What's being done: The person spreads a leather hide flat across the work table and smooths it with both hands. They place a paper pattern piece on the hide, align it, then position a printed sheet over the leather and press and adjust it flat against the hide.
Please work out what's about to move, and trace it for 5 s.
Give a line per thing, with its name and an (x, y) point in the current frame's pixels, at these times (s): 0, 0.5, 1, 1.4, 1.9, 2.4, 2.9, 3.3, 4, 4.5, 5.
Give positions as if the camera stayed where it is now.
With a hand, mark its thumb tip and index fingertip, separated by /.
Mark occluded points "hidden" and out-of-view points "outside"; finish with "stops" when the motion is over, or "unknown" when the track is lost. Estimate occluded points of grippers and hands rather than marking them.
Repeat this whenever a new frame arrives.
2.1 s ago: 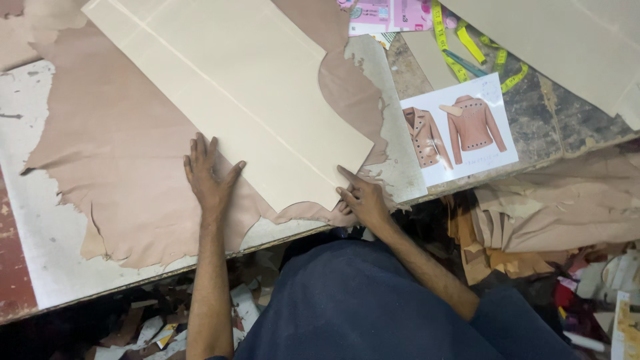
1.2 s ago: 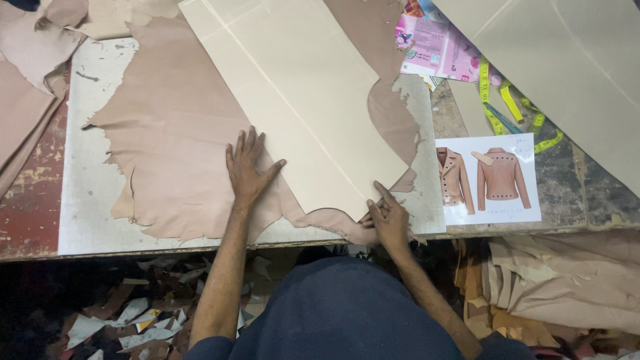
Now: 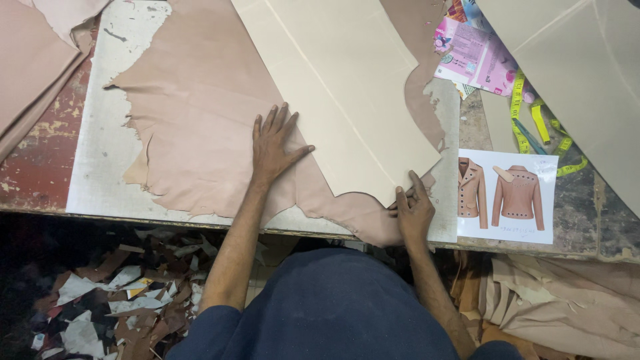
cream cardboard pattern piece with purple printed back: (335, 80) (338, 94) (374, 110) (366, 42) (344, 22) (315, 54) (268, 69) (254, 87) (249, 75) (243, 74) (241, 66)
pinkish tan leather hide: (292, 78) (292, 78) (292, 78) (292, 78) (279, 77) (277, 81) stops
left hand: (317, 148)/(297, 110) (295, 125)/(261, 95) (302, 165)/(278, 143) (276, 180)/(265, 163) (146, 165)/(125, 150) (139, 159)/(126, 158) (155, 165)/(152, 155) (160, 180)/(156, 160) (159, 175)/(150, 161) (157, 176)/(146, 163) (156, 175)/(147, 168)
right hand: (397, 191)/(410, 172) (421, 198)/(441, 171) (413, 176)/(420, 158) (381, 109)/(394, 86) (367, 61)/(373, 29) (340, 75)/(345, 50) (331, 85)/(344, 66) (324, 96)/(350, 70) (313, 89)/(335, 67) (307, 96)/(334, 69) (290, 159)/(298, 130)

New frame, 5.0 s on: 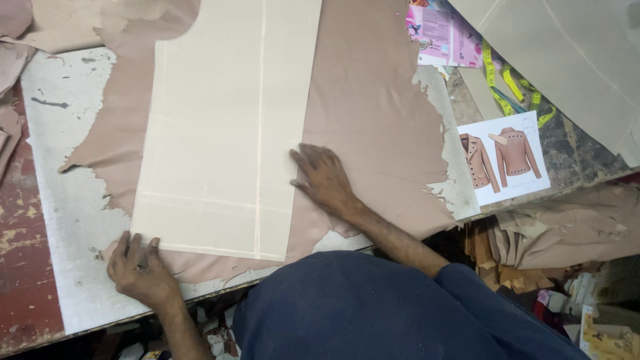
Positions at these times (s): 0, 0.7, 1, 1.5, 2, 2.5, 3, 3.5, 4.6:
cream cardboard pattern piece with purple printed back: (228, 100) (238, 100) (238, 100) (238, 100) (238, 100) (238, 100) (238, 100) (238, 100) (243, 89)
pinkish tan leather hide: (270, 100) (265, 100) (272, 97) (281, 97) (283, 107) (290, 117) (285, 106) (288, 105) (282, 96)
left hand: (155, 245)/(142, 240) (142, 256)/(135, 249) (137, 255)/(131, 253) (140, 253)/(137, 247) (141, 237)/(135, 231) (145, 233)/(133, 226) (145, 233)/(102, 234) (155, 228)/(127, 224) (126, 188)/(110, 190)
right hand: (298, 180)/(298, 148) (417, 178)/(436, 156) (425, 181)/(436, 161) (425, 181)/(435, 162) (423, 178)/(432, 158) (422, 176)/(430, 155) (420, 176)/(428, 155) (351, 207)/(345, 189) (209, 218)/(186, 182)

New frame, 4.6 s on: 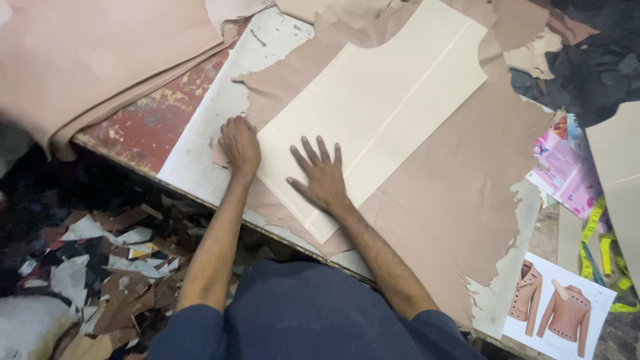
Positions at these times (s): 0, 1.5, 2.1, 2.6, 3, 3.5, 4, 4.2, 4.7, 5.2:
cream cardboard pattern piece with purple printed back: (378, 112) (368, 121) (376, 113) (377, 111) (371, 105) (367, 101) (365, 99) (365, 97) (370, 100) (362, 122)
pinkish tan leather hide: (400, 135) (384, 137) (391, 138) (392, 130) (389, 124) (384, 122) (378, 118) (379, 117) (386, 120) (384, 141)
left hand: (256, 122)/(247, 116) (243, 146)/(241, 141) (241, 137)/(242, 136) (246, 133)/(245, 130) (248, 139)/(235, 138) (242, 153)/(236, 153) (226, 158)/(229, 151) (224, 156)/(227, 150) (246, 165)/(248, 154) (278, 190)/(249, 153)
right hand: (286, 180)/(291, 145) (283, 192)/(289, 159) (287, 192)/(292, 158) (289, 190)/(289, 160) (269, 179)/(268, 150) (270, 175)/(263, 147) (266, 168)/(260, 141) (267, 168)/(260, 141) (268, 167)/(262, 139) (334, 219)/(329, 200)

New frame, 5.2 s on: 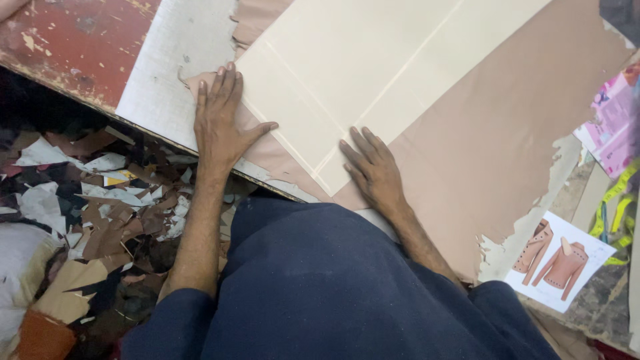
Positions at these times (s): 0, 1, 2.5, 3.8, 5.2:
small beige-handled cutting tool: (566, 247) (566, 247) (556, 244) (485, 220) (346, 159)
left hand: (277, 128)/(237, 75) (275, 129)/(230, 64) (279, 110)/(237, 56) (269, 102)/(235, 67) (262, 106)/(231, 71)
right hand: (345, 165)/(341, 143) (372, 250)/(370, 242) (556, 250)/(562, 240) (489, 217)/(487, 210) (344, 159)/(357, 136)

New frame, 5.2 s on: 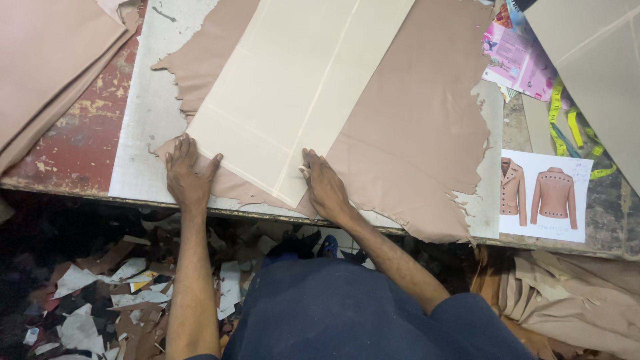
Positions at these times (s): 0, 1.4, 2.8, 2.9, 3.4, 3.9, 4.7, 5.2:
pinkish tan leather hide: (335, 80) (335, 80) (349, 76) (348, 64) (340, 83) stops
small beige-handled cutting tool: (304, 170) (312, 58) (300, 62) (299, 61) (300, 63) (298, 61) (299, 62) (304, 57)
left hand: (224, 155)/(192, 138) (262, 81)/(248, 73) outside outside (361, 21)/outside outside (256, 89)/(262, 66) (268, 181)/(239, 137)
right hand: (303, 171)/(308, 150) (313, 63)/(317, 62) (301, 76)/(302, 76) (301, 75)/(303, 74) (301, 76)/(305, 73) (300, 74)/(307, 67) (303, 69)/(312, 60) (309, 61)/(316, 57)

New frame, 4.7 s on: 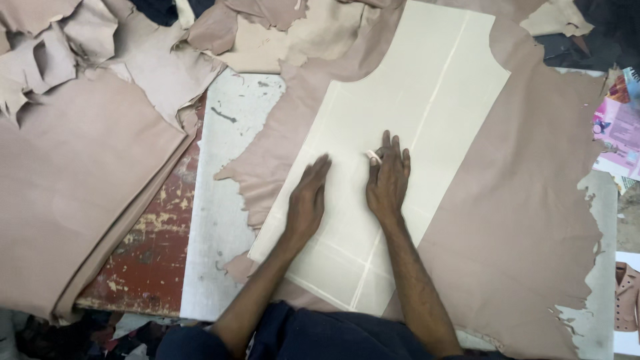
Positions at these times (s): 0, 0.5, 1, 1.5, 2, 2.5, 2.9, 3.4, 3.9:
cream cardboard pattern piece with purple printed back: (390, 150) (390, 150) (390, 150) (390, 150) (386, 156) (429, 181) (534, 234) (456, 210) (415, 205)
small beige-handled cutting tool: (374, 157) (381, 153) (488, 275) (625, 308) (634, 325) (634, 319) stops
left hand: (325, 184)/(332, 161) (340, 283)/(308, 235) (340, 279)/(305, 227) (316, 253)/(267, 212) (293, 239)/(288, 231) (329, 289)/(333, 272) (385, 331)/(410, 336) (301, 279)/(330, 290) (268, 255)/(255, 256)
right hand: (375, 156)/(382, 142) (383, 150)/(389, 142) (488, 268)/(492, 265) (615, 293)/(627, 298) (612, 305)/(617, 303) (474, 304)/(456, 272) (563, 274)/(520, 242) (534, 282)/(554, 267) (453, 280)/(466, 270)

